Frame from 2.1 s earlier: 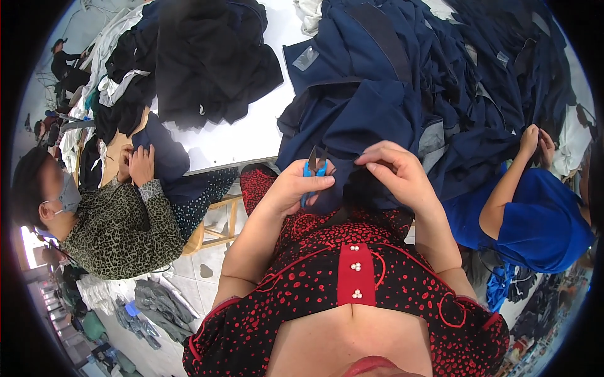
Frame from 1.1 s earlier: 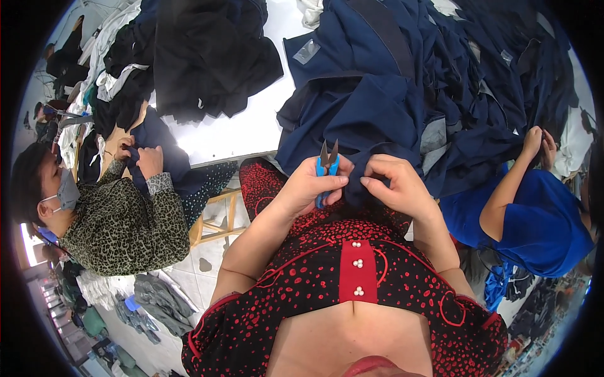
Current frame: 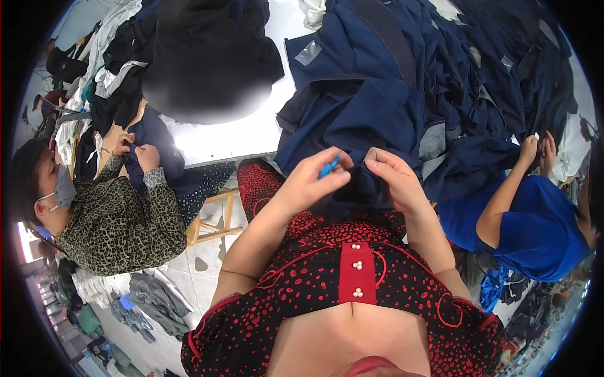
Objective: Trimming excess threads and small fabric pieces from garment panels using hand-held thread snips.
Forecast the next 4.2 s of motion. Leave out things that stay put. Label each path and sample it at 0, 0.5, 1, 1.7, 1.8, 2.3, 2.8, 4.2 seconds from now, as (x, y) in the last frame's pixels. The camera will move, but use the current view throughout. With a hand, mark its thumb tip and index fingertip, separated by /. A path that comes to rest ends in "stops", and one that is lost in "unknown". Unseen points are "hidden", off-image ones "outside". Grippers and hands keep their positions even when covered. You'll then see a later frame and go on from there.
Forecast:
blue-handled thread snips: (327, 169) (328, 166) (327, 171) (352, 181) (353, 177) (331, 172) (345, 157) (348, 182)
left hand: (347, 179)/(347, 171) (348, 178)/(347, 174) (349, 182)/(344, 180) (357, 195)/(357, 162) (357, 191)/(354, 160) (352, 176)/(346, 175) (351, 163)/(348, 153) (353, 195)/(349, 169)
right hand: (369, 165)/(374, 174) (363, 194)/(360, 191) (361, 197)/(358, 192) (377, 156)/(374, 150) (378, 160)/(374, 156) (382, 161)/(379, 160) (367, 186)/(367, 180) (368, 172)/(366, 167)

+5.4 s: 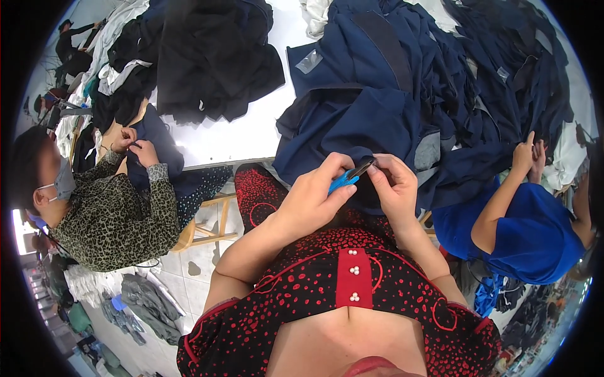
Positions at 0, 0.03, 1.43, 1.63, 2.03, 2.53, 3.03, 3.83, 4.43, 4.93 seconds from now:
blue-handled thread snips: (346, 179) (346, 179) (345, 177) (346, 178) (333, 176) (340, 179) (328, 156) (348, 181) stops
left hand: (350, 190)/(349, 168) (351, 190)/(349, 168) (350, 188)/(349, 168) (351, 188)/(350, 171) (347, 189)/(342, 170) (346, 177)/(341, 173) (339, 168)/(331, 148) (355, 191)/(351, 168) stops
right hand: (369, 169)/(369, 164) (370, 169)/(369, 164) (370, 170)/(370, 167) (370, 171)/(370, 168) (373, 170)/(370, 169) (361, 186)/(361, 179) (365, 180)/(362, 177) (368, 174)/(368, 170) (371, 172)/(371, 170) (372, 172)/(374, 169)

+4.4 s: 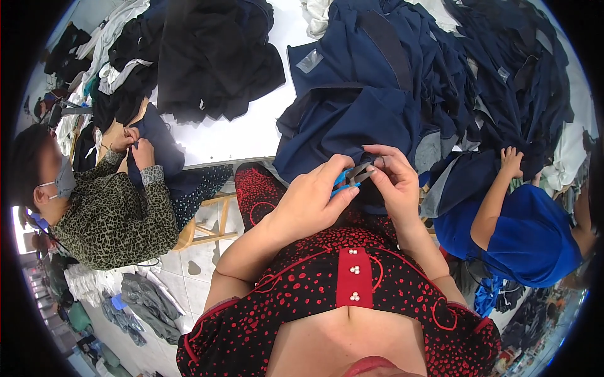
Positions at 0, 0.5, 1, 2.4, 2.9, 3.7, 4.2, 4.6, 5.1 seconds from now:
left hand: (354, 191)/(350, 169) (356, 189)/(353, 168) (353, 184)/(353, 170) (351, 184)/(354, 178) (353, 186)/(353, 176) (353, 188)/(346, 176) (352, 190)/(348, 181) (354, 183)/(349, 176) (353, 183)/(347, 181)
right hand: (371, 171)/(371, 169) (372, 171)/(374, 168) (372, 170)/(373, 168) (370, 175)/(373, 172) (370, 176)/(372, 172) (369, 178)/(371, 174) (369, 178)/(369, 176) (365, 180)/(363, 177) (365, 193)/(365, 191)

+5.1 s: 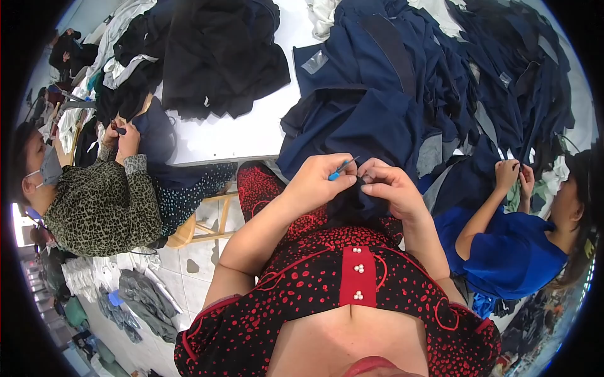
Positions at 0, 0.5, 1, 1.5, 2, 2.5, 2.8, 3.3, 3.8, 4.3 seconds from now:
blue-handled thread snips: (338, 172) (340, 176) (349, 187) (352, 186) (357, 180) (340, 176) (336, 176) (334, 171) (345, 187) (338, 175)
left hand: (354, 180)/(348, 178) (348, 189)/(349, 161) (357, 199)/(356, 172) (360, 195)/(355, 172) (359, 187)/(358, 175) (358, 182)/(355, 172) (355, 183)/(349, 180) stops
right hand: (366, 191)/(367, 189) (372, 178)/(371, 175) (373, 177)/(372, 173) (373, 177)/(374, 173) (373, 176)/(376, 172) (371, 180)/(373, 178) (368, 191)/(369, 188) (373, 195)/(371, 192) (372, 185)/(371, 186) (365, 197)/(366, 191)

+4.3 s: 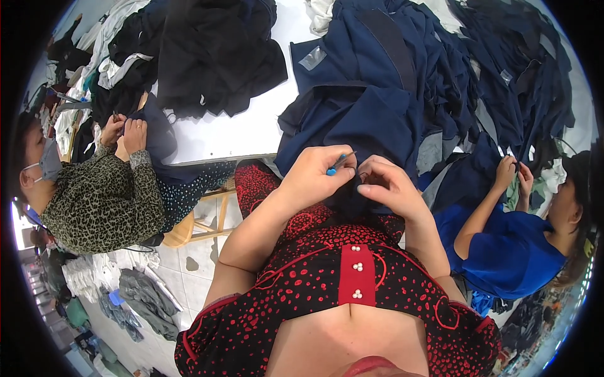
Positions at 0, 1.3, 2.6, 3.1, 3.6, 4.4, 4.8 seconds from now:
blue-handled thread snips: (335, 168) (345, 181) (346, 174) (345, 165) (341, 166) (350, 177) (351, 176)
left hand: (352, 173)/(347, 171) (349, 195)/(354, 167) (349, 183)/(353, 167) (357, 171)/(351, 164) (353, 172)/(347, 167) (356, 189)/(351, 165) (357, 188)/(355, 165)
right hand: (362, 189)/(363, 183) (370, 175)/(370, 170) (370, 170)/(371, 168) (364, 180)/(367, 177) (363, 185)/(365, 182) (374, 172)/(377, 168) (374, 171)/(376, 167)

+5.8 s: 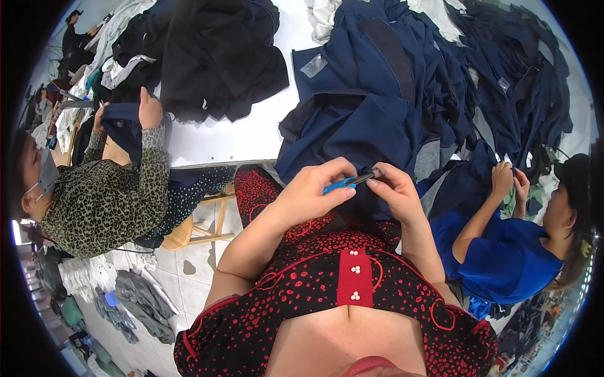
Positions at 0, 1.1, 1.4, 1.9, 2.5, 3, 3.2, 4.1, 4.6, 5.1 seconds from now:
blue-handled thread snips: (343, 185) (321, 161) (316, 155) (317, 147) (327, 155) (326, 161) (320, 155) (351, 185) (314, 145) (324, 157)
navy blue garment: (351, 142) (355, 144) (356, 144) (352, 150) (354, 154) (353, 157) (351, 156) stops
left hand: (353, 192)/(350, 179) (343, 172)/(344, 169) (336, 162)/(338, 159) (333, 149)/(332, 145) (343, 168)/(344, 155) (346, 168)/(344, 171) (340, 160)/(338, 163) (362, 187)/(352, 177) (333, 146)/(330, 147) (344, 167)/(342, 167)
right hand: (367, 185)/(371, 182) (374, 175)/(367, 158) (361, 188)/(364, 178) (374, 185)/(371, 172) (379, 163)/(374, 158) (361, 191)/(363, 179) (359, 197)/(361, 185) (363, 155)/(362, 159) (371, 162)/(363, 158) (354, 186)/(351, 177)

